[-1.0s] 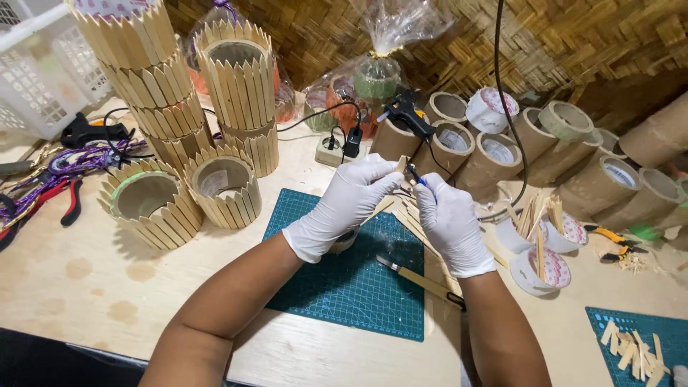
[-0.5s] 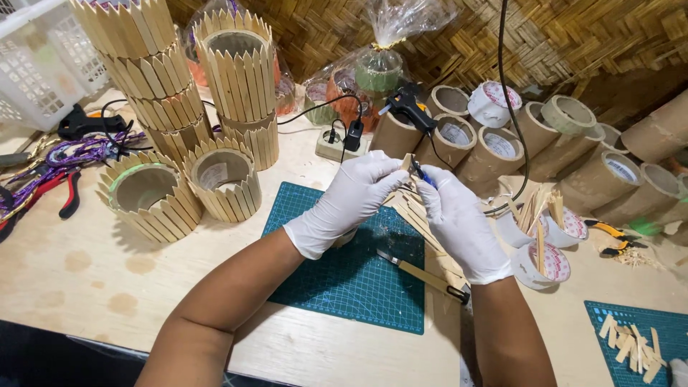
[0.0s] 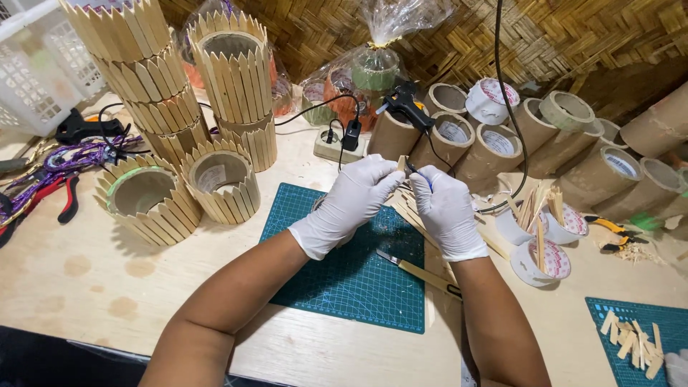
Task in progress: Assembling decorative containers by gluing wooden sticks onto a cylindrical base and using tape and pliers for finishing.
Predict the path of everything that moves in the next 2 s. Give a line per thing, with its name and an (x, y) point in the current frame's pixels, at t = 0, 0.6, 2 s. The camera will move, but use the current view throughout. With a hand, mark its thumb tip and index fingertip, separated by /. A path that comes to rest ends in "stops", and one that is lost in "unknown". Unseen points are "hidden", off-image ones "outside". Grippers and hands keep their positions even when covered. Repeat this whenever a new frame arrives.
small wooden craft stick: (401, 164) (404, 160) (424, 184)
blue-handled cutting pliers: (423, 177) (419, 180) (471, 188)
left hand: (406, 174)/(397, 186) (408, 171)/(403, 180) (418, 194)/(424, 184)
right hand: (414, 175)/(413, 179) (421, 166)/(411, 188) (435, 181)/(435, 178)

